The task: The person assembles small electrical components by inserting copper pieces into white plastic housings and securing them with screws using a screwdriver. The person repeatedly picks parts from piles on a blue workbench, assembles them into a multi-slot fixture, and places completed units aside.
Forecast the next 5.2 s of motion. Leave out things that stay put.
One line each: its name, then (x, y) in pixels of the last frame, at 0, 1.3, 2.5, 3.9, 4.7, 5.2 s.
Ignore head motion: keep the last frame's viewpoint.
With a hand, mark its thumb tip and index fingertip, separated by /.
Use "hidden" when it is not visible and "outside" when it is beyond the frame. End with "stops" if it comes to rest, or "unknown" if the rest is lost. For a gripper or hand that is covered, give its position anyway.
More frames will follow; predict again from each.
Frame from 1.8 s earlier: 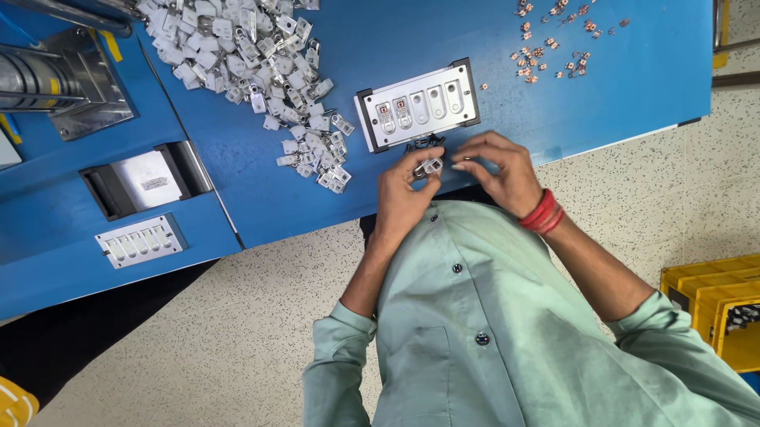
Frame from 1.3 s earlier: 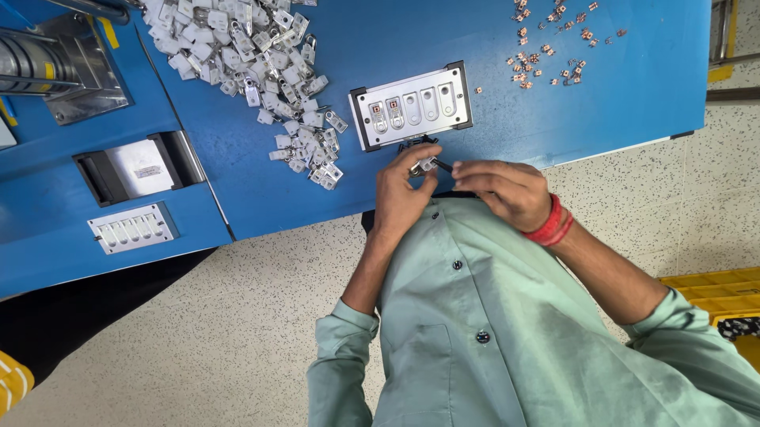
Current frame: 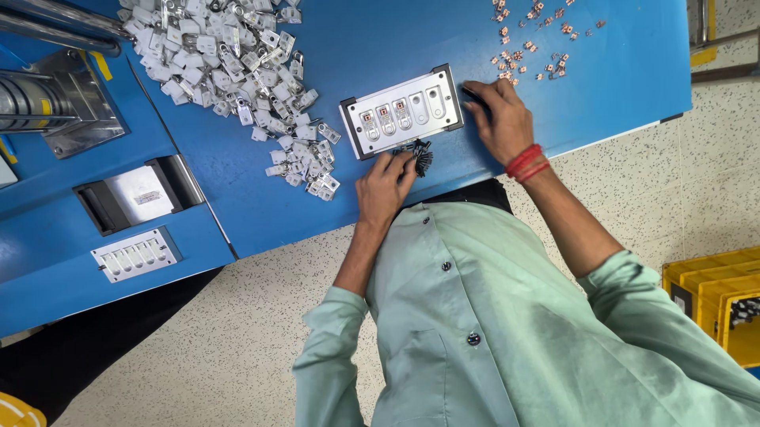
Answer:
black tweezers: (476, 98) (431, 178) (438, 155) (463, 153) (520, 80) (482, 146)
white plastic housing: hidden (335, 134) (404, 164) (406, 107) (422, 115) (422, 115)
small copper contact: hidden (410, 181) (408, 159) (403, 101) (419, 108) (419, 108)
left hand: (414, 162)/(409, 154) (411, 181)/(411, 171) (412, 175)/(409, 152) (412, 118)/(392, 88) (402, 191)/(396, 179) (382, 180)/(387, 174)
right hand: (468, 104)/(468, 87) (423, 187)/(422, 171) (415, 172)/(426, 160) (465, 168)/(467, 158) (497, 82)/(514, 70) (463, 145)/(459, 137)

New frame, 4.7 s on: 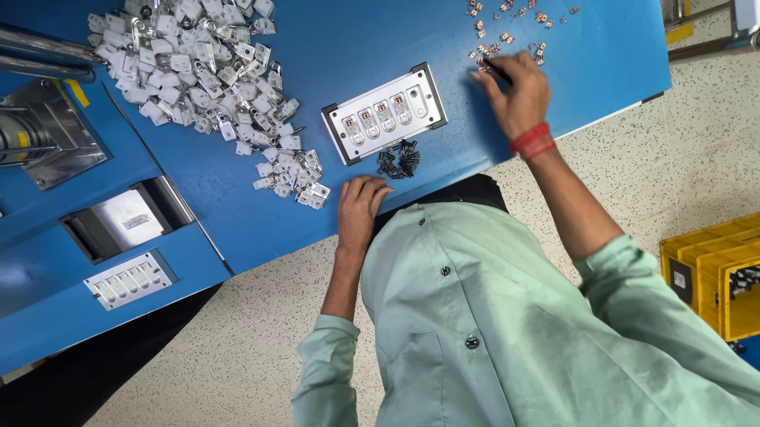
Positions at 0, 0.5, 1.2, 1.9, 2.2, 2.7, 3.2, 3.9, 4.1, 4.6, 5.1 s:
metal five-slot fixture plate: (385, 115) (385, 115) (385, 115) (385, 115) (385, 115) (385, 115) (385, 115) (359, 127) (374, 115) (211, 189) (75, 244)
black tweezers: (498, 71) (464, 140) (430, 171) (427, 165) (442, 166) (426, 181) (448, 156) (436, 113) (433, 117) (389, 141) (316, 209)
white plastic housing: (385, 115) (385, 115) (385, 115) (385, 115) (385, 115) (385, 115) (385, 115) (358, 128) (373, 116) (208, 192) (72, 246)
white plastic housing: (401, 109) (401, 109) (401, 109) (401, 109) (401, 109) (401, 109) (401, 109) (376, 117) (392, 106) (233, 181) (93, 235)
white plastic housing: hidden hidden hidden (394, 172) (400, 178) (402, 178) (420, 158) (393, 108) (408, 99) (250, 179) (104, 230)
left hand: (389, 191)/(382, 179) (368, 181)/(373, 174) (350, 163)/(337, 154) (397, 180)/(389, 159) (413, 180)/(407, 156) (413, 180)/(411, 157) (431, 186)/(413, 137) (373, 143)/(369, 134) (389, 127)/(382, 117) (225, 197)/(218, 184) (115, 255)/(115, 235)
right hand: (475, 75)/(490, 62) (445, 140)/(440, 133) (420, 173)/(413, 163) (412, 180)/(413, 163) (432, 176)/(426, 167) (448, 198)/(444, 195) (437, 170)/(433, 145) (411, 133)/(411, 93) (418, 146)/(415, 100) (366, 156)/(361, 109) (302, 220)/(292, 186)

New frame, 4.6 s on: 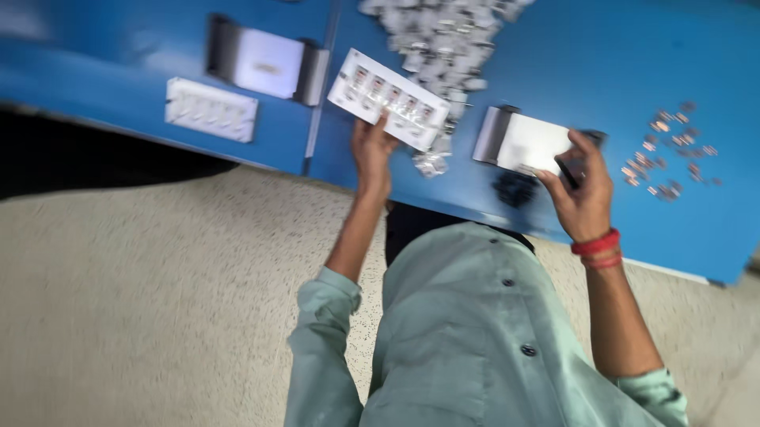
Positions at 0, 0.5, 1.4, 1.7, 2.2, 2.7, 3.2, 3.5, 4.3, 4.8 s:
metal five-slot fixture plate: (388, 98) (232, 50) (253, 55) stops
metal five-slot fixture plate: (210, 110) (210, 110) (476, 171) (530, 153) (538, 152) (547, 157) (533, 146) stops
black tweezers: (568, 173) (451, 179) (541, 211) (627, 254) (632, 238) (638, 223) (642, 210) (632, 201) (611, 218) (541, 214)
white plastic housing: (388, 98) (231, 50) (253, 55) stops
white plastic housing: (405, 107) (247, 55) (267, 59) stops
white plastic housing: (422, 116) (262, 59) (280, 64) stops
left hand: (384, 114)/(377, 100) (244, 85)/(254, 71) (469, 200)/(498, 137) (512, 186)/(561, 128) (525, 185)/(586, 134) (546, 194)/(588, 146) (447, 179)/(443, 156) (465, 181)/(467, 165) (491, 211)/(493, 201) (489, 202)/(493, 196)
right hand: (534, 171)/(570, 133) (430, 178)/(448, 148) (527, 192)/(539, 182) (619, 235)/(624, 229) (638, 229)/(637, 218) (644, 220)/(646, 210) (637, 208)/(647, 201) (624, 197)/(636, 187) (594, 204)/(601, 206) (514, 218)/(528, 209)

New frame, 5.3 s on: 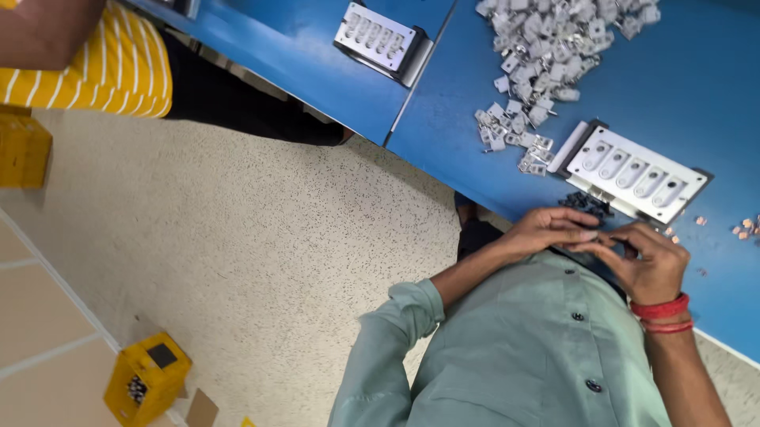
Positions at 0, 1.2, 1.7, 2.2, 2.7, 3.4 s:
black tweezers: (627, 248) (637, 256) (659, 263) (651, 258) (690, 260) (678, 273)
white plastic housing: hidden (567, 199) (605, 239) (603, 233) (622, 176) (615, 162)
left hand: (588, 234)/(601, 220) (577, 207)/(564, 198) (622, 248)/(641, 232) (616, 241)/(640, 227) (631, 191)/(639, 165) (569, 202)/(571, 190)
right hand: (588, 241)/(607, 237) (603, 252)/(614, 246) (640, 263)/(646, 254) (646, 273)/(653, 261) (683, 273)/(693, 269) (670, 279)/(679, 265)

